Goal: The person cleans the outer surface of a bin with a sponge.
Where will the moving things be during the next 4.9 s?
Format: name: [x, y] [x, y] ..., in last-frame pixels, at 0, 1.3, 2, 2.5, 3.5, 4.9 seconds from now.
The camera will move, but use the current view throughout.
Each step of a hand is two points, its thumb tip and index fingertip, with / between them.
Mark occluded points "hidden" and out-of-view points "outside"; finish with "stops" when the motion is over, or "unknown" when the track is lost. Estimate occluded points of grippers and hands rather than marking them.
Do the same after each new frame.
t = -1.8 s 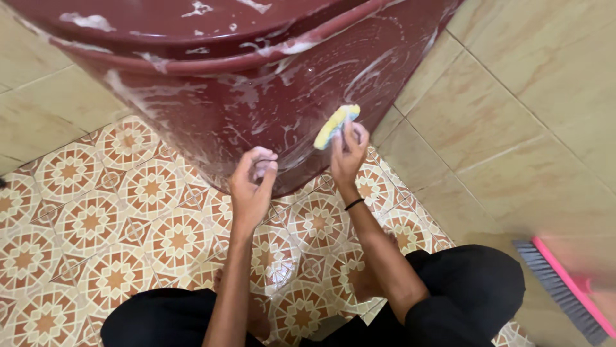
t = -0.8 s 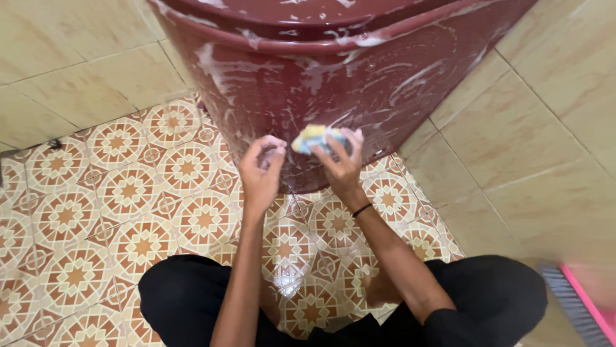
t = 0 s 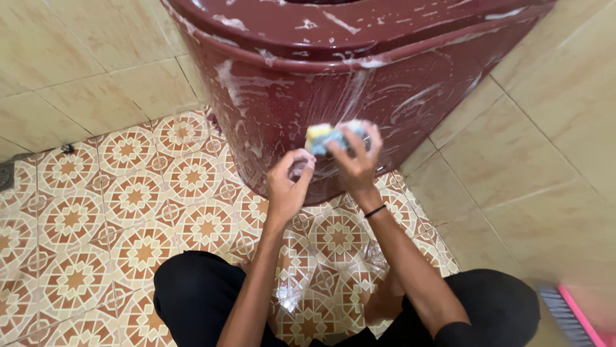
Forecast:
yellow and blue sponge: [334, 137] [427, 69] [453, 64] [466, 60] [500, 66] [457, 105]
left hand: [311, 163]/[311, 158] [434, 141]/[422, 99] [465, 136]/[451, 91] [477, 129]/[464, 86] [508, 124]/[505, 83] [457, 120]/[454, 105]
right hand: [332, 142]/[327, 141] [405, 110]/[417, 84] [432, 109]/[465, 71] [448, 101]/[472, 69] [479, 91]/[499, 72] [460, 107]/[453, 105]

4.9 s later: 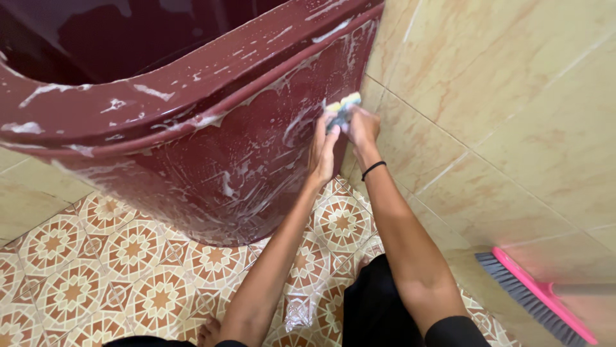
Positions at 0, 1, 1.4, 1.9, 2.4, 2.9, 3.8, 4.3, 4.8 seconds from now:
yellow and blue sponge: [343, 108] [325, 61] [313, 125] [295, 107] [276, 167] [252, 137] [206, 172] [218, 178] [245, 207]
left hand: [335, 127]/[334, 112] [327, 92]/[312, 60] [323, 139]/[308, 121] [316, 141]/[303, 112] [301, 195]/[284, 170] [274, 199]/[253, 154] [192, 209]/[187, 209] [214, 204]/[196, 193] [232, 205]/[230, 204]
right hand: [352, 107]/[348, 106] [335, 67]/[339, 66] [320, 127]/[326, 124] [310, 107]/[319, 100] [285, 167]/[290, 164] [266, 152]/[276, 129] [210, 172]/[232, 153] [226, 187]/[235, 168] [253, 195]/[253, 195]

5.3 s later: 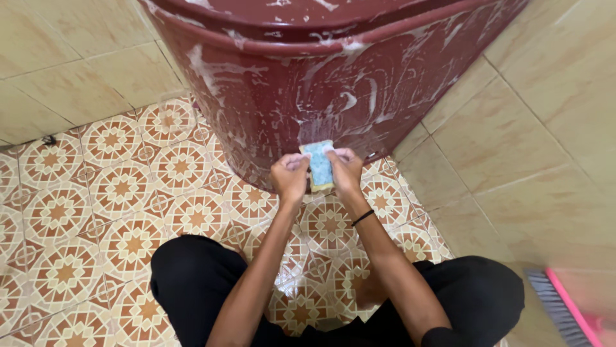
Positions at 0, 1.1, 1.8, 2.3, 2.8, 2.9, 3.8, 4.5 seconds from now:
yellow and blue sponge: [319, 165] [280, 134] [264, 91] [282, 132] [322, 93] [316, 93] [236, 77] [353, 94]
left hand: [308, 156]/[306, 156] [260, 118]/[255, 113] [241, 67]/[237, 61] [264, 119]/[263, 111] [298, 81]/[291, 74] [295, 84]/[286, 77] [164, 75]/[155, 80] [242, 86]/[239, 84]
right hand: [328, 151]/[330, 153] [293, 119]/[293, 119] [286, 74]/[285, 77] [297, 119]/[300, 116] [321, 97]/[339, 80] [305, 110]/[330, 83] [236, 100]/[229, 82] [338, 107]/[353, 91]

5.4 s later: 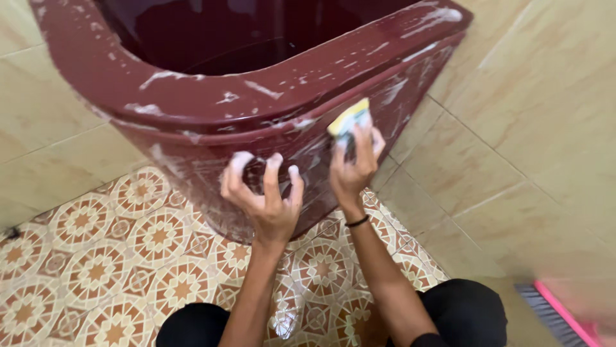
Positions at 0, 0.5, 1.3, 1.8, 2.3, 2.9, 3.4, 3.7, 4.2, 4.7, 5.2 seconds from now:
yellow and blue sponge: [350, 121] [415, 91] [420, 61] [441, 53] [393, 76] [303, 123] [224, 138] [160, 142] [314, 120] [362, 108] [413, 95]
left hand: [291, 169]/[273, 158] [301, 176]/[307, 149] [299, 175]/[308, 149] [297, 180]/[311, 157] [297, 182]/[310, 159] [271, 179]/[245, 173] [191, 184]/[137, 187] [159, 193]/[97, 203] [241, 182]/[235, 174] [280, 183]/[261, 167] [302, 181]/[292, 164]
right hand: [342, 138]/[354, 124] [411, 91]/[426, 84] [411, 73]/[433, 51] [431, 72]/[454, 47] [381, 96]/[397, 71] [303, 147]/[310, 128] [223, 161]/[216, 147] [170, 169]/[153, 152] [310, 146]/[312, 131] [346, 129]/[354, 117] [402, 102]/[406, 96]

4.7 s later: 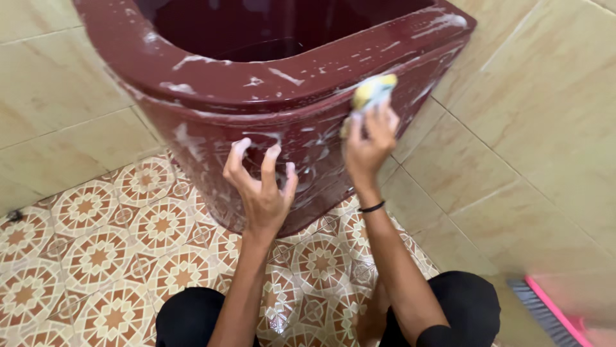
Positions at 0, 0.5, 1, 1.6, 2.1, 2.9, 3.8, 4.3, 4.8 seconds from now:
yellow and blue sponge: [372, 95] [418, 88] [420, 78] [424, 89] [448, 57] [438, 57] [379, 80] [358, 114] [383, 118]
left hand: [291, 164]/[276, 145] [312, 165]/[305, 145] [312, 162]/[303, 144] [313, 162]/[305, 143] [313, 163]/[306, 144] [311, 167]/[306, 145] [307, 168]/[291, 154] [297, 175]/[288, 147] [304, 179]/[305, 151]
right hand: [356, 116]/[364, 104] [408, 95]/[412, 90] [410, 87]/[418, 79] [420, 91]/[423, 89] [446, 57]/[442, 59] [426, 69]/[437, 57] [366, 100]/[374, 83] [351, 123]/[363, 112] [370, 125]/[382, 115]

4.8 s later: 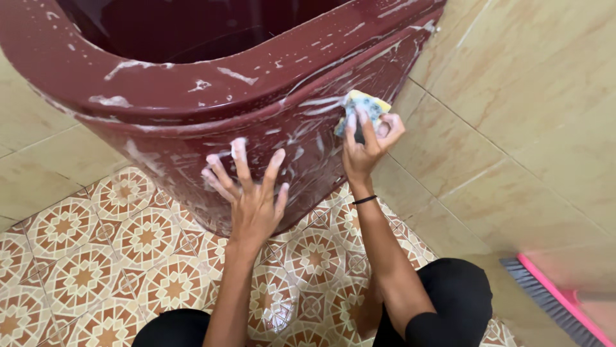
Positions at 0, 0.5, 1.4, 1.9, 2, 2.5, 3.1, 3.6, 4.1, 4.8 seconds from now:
yellow and blue sponge: [363, 111] [357, 149] [348, 111] [315, 130] [335, 122] [303, 140] [342, 158] [297, 160] [322, 184] [263, 205]
left hand: [285, 183]/[282, 154] [287, 180]/[284, 153] [286, 181]/[284, 156] [275, 180]/[271, 163] [276, 181]/[271, 162] [272, 180]/[268, 163] [277, 179]/[275, 160] [265, 179]/[275, 160] [274, 180]/[277, 160] [232, 192]/[228, 182]
right hand: [350, 120]/[362, 108] [358, 149]/[367, 139] [348, 121]/[360, 102] [313, 149]/[316, 136] [329, 138]/[338, 123] [300, 161]/[306, 147] [343, 157]/[352, 149] [296, 172]/[302, 163] [322, 184]/[329, 178] [262, 217]/[262, 208]

